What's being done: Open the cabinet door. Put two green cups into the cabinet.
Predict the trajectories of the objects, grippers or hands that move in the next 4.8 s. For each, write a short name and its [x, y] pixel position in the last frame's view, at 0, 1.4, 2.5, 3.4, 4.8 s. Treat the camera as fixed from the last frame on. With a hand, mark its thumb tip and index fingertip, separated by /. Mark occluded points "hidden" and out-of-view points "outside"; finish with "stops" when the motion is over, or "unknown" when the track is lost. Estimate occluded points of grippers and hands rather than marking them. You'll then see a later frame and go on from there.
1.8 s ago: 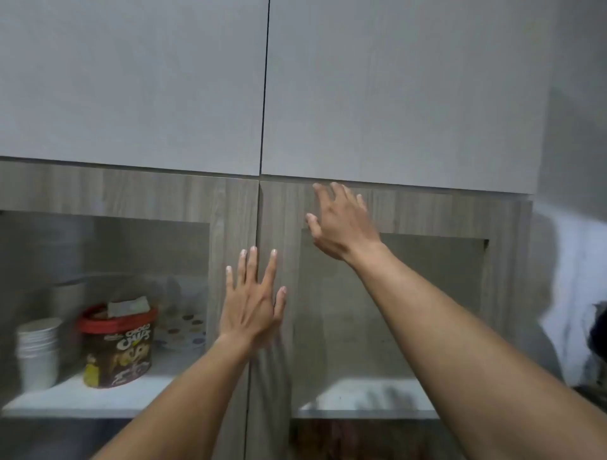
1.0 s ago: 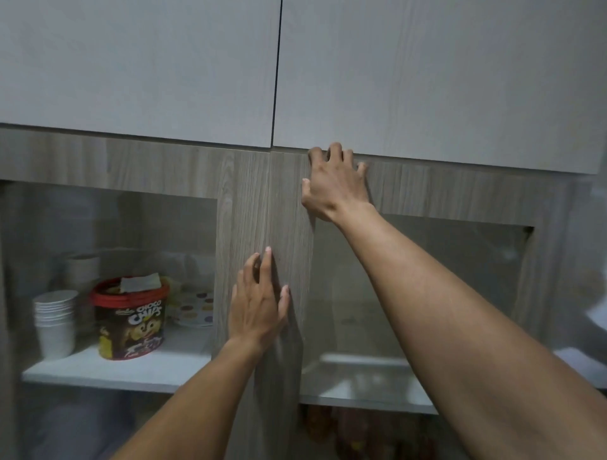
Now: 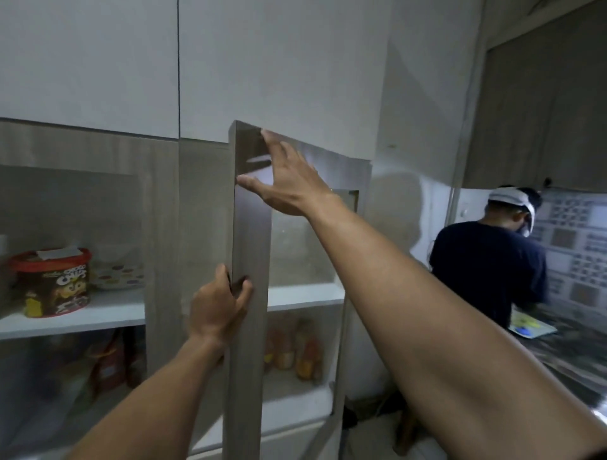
glass-paneled cabinet door: [299, 313] [419, 333] [431, 334] [447, 303] [447, 303]
left hand: [245, 279]/[227, 284] outside/[557, 263] [580, 300]/[549, 259] [117, 318]/[92, 280] outside
right hand: [239, 175]/[265, 130] outside outside [167, 285]/[183, 241] outside

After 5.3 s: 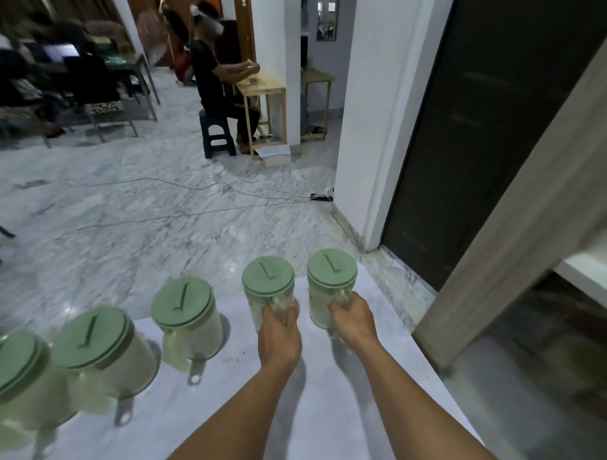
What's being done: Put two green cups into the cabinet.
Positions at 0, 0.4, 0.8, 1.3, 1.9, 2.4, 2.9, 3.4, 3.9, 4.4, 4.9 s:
green lidded cup: [331, 286] [349, 282] [428, 339] hidden hidden hidden hidden hidden hidden hidden hidden
green lidded cup: [269, 291] [272, 270] [258, 279] hidden hidden hidden hidden hidden hidden hidden hidden
left hand: [289, 304]/[282, 312] [284, 288]/[276, 297] [238, 326]/[241, 336] unknown
right hand: [333, 304]/[337, 299] [346, 298]/[350, 295] [426, 400]/[415, 405] unknown

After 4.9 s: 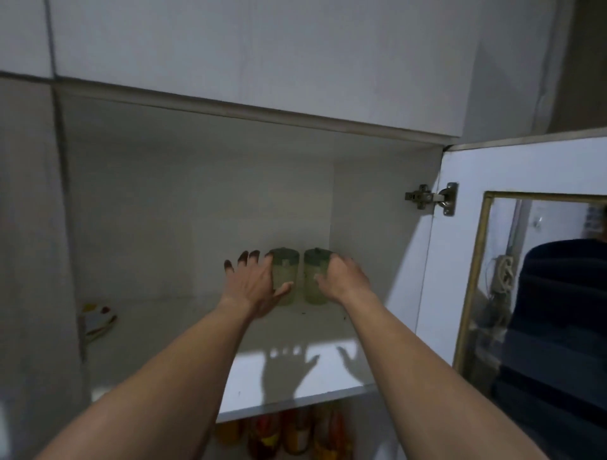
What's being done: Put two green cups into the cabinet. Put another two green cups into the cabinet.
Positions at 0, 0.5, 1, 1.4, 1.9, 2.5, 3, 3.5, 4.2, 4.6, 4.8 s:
left hand: [292, 278]/[272, 250] [148, 329]/[130, 261] unknown
right hand: [318, 274]/[332, 265] [218, 306]/[260, 258] unknown

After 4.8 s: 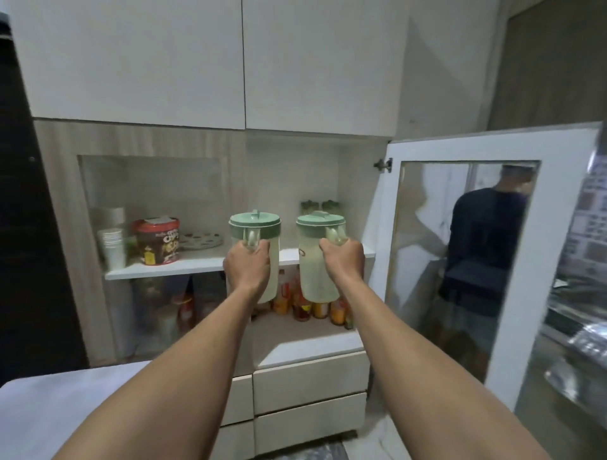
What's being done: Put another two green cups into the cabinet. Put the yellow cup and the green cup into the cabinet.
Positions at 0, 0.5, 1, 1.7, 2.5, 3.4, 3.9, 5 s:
green lidded cup: [321, 256] [358, 231] [339, 224] [309, 226] [288, 225] [284, 219] stops
green lidded cup: [255, 255] [312, 225] [301, 215] [280, 215] [267, 221] stops
left hand: [261, 241]/[266, 254] [321, 213]/[326, 222] [307, 204]/[310, 212] [285, 205]/[287, 212] [276, 212]/[275, 217] [291, 199]/[277, 194] [284, 195]/[276, 188] outside
right hand: [322, 241]/[322, 249] [367, 217]/[366, 221] [343, 211]/[342, 216] [312, 213]/[312, 215] [292, 213]/[294, 216] [304, 204]/[309, 199] [295, 195]/[300, 192] outside

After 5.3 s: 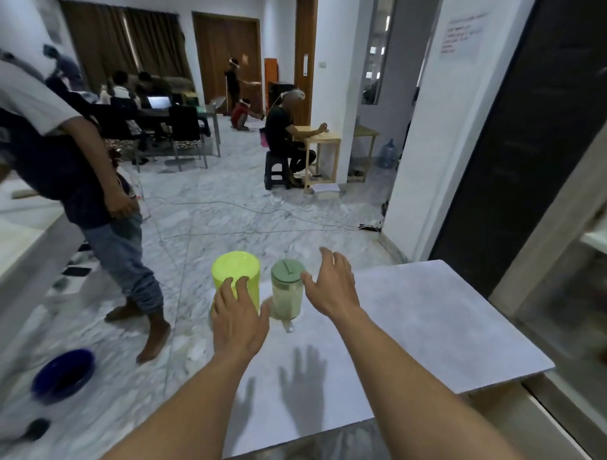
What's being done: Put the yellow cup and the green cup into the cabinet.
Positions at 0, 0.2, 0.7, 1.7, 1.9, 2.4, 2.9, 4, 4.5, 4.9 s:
green lidded cup: [287, 288] [287, 288] [287, 283] [365, 262] [435, 273] outside hidden hidden hidden hidden
large yellow lidded cup: [236, 280] [236, 280] [238, 284] [279, 254] [323, 243] outside hidden hidden hidden hidden
left hand: [266, 305]/[244, 285] [253, 304]/[224, 301] [245, 290]/[239, 300] [282, 224]/[277, 244] [336, 210]/[326, 232] outside unknown
right hand: [305, 270]/[324, 247] [288, 288]/[305, 267] [282, 296]/[291, 296] [370, 261]/[368, 267] [445, 268]/[438, 276] unknown

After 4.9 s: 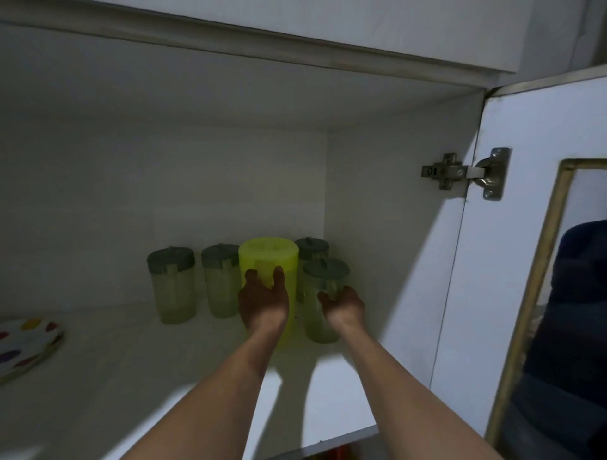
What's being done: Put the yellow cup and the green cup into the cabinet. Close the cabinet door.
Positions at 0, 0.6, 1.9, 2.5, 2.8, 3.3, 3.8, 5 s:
glass-paneled cabinet door: [539, 299] [539, 299] outside outside hidden hidden hidden [242, 420]
green lidded cup: [324, 300] [315, 334] stops
large yellow lidded cup: [269, 288] [269, 302] stops
left hand: [274, 265]/[249, 271] [279, 292]/[243, 264] unknown
right hand: [319, 292]/[333, 297] [330, 324]/[356, 297] unknown

